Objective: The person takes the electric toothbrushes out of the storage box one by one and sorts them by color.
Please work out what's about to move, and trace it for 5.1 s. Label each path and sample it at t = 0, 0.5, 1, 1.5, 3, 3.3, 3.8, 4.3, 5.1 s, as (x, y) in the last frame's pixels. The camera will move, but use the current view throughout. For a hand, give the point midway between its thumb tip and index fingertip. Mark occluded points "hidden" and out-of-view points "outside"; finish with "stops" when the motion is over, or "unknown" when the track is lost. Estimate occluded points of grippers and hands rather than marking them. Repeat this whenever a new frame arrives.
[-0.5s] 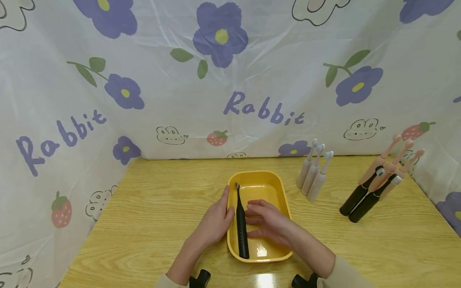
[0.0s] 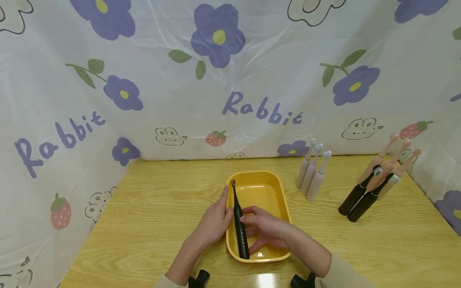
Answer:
black electric toothbrush: (240, 225) (241, 225) (244, 222) (269, 200) (370, 208) (374, 211) (373, 212) (371, 209) (370, 209)
right hand: (233, 214) (232, 217) (236, 213) (261, 194) (354, 208) (360, 213) (359, 213) (358, 211) (378, 211)

